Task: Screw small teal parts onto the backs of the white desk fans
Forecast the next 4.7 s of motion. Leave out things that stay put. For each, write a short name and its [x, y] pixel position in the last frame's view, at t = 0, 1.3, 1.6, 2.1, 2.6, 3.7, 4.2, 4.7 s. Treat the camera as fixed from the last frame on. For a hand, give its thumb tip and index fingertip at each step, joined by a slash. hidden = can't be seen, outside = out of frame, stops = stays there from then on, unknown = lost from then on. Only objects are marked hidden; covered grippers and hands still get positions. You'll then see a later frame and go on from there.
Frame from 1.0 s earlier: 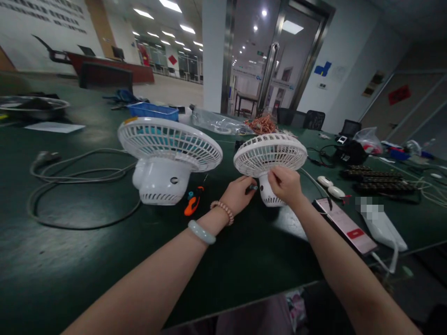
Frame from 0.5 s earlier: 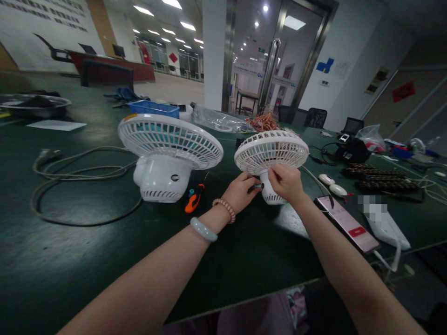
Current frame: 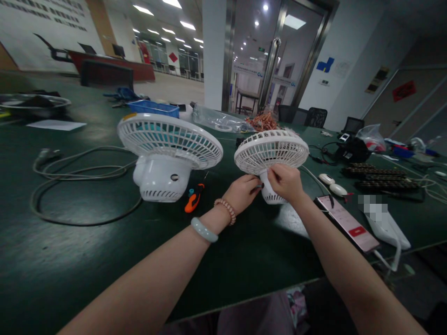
left hand: [259, 189]/[263, 187] [261, 188]/[265, 185] [261, 188]/[264, 185] [260, 190]/[262, 185] [251, 193]/[255, 184] unknown
right hand: [270, 172]/[274, 181] [270, 172]/[273, 181] [269, 176]/[267, 179] [269, 183]/[263, 182] [267, 188]/[259, 183] [263, 195]/[263, 192] stops

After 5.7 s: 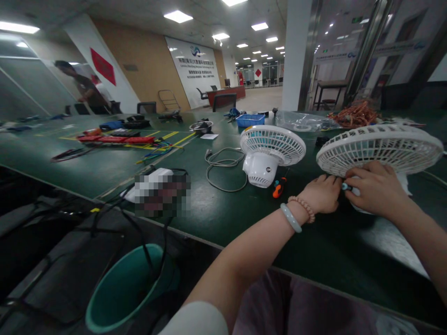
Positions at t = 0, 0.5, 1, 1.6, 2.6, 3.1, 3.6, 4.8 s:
small teal-tipped part: [346, 187] [344, 185] [345, 182] [344, 180] stops
left hand: [337, 198]/[343, 183] [331, 198]/[337, 199] [326, 190]/[332, 192] [329, 178]/[336, 179] [339, 180]/[343, 179] stops

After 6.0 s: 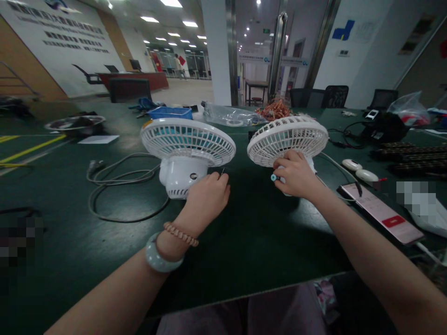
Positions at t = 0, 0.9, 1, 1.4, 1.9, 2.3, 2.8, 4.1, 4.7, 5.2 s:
orange and black screwdriver: [220, 174] [219, 177] [219, 177] [224, 180] [232, 185] [235, 181] [233, 183] stops
left hand: [228, 188]/[225, 185] [228, 196]/[228, 193] [228, 196]/[229, 194] [223, 194]/[229, 188] [230, 189]/[239, 183] [228, 185]/[233, 180] [224, 182]/[228, 177] [225, 178]/[228, 176] [221, 189]/[225, 174] [222, 189]/[220, 169]

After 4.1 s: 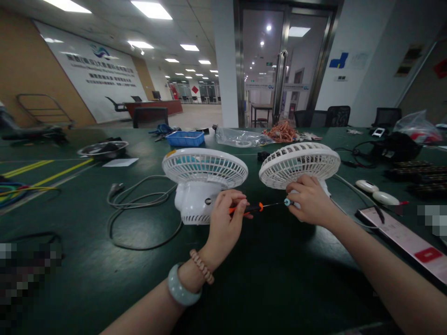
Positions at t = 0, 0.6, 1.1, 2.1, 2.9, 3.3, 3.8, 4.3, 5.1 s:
left hand: [244, 203]/[247, 200] [240, 214]/[244, 199] [240, 214]/[240, 194] [239, 214]/[238, 193] [237, 213]/[241, 197] [236, 214]/[241, 199] [237, 213]/[241, 197] [238, 212]/[238, 189] [240, 212]/[238, 189]

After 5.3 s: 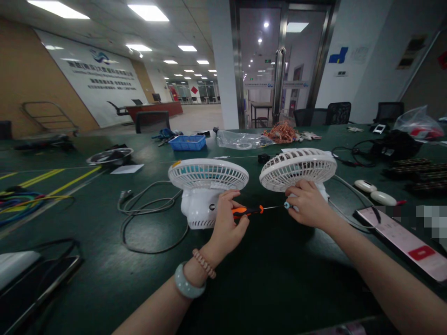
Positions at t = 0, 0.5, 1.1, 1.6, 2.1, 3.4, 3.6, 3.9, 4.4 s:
left hand: [243, 217]/[240, 197] [248, 219]/[244, 209] stops

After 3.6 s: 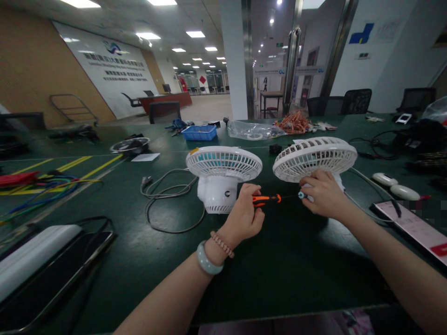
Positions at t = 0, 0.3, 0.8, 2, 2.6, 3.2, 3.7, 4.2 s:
left hand: [258, 209]/[263, 191] [256, 207]/[262, 192] [257, 206]/[262, 192] [260, 201]/[265, 189] [261, 205]/[266, 188] [255, 202]/[258, 186] stops

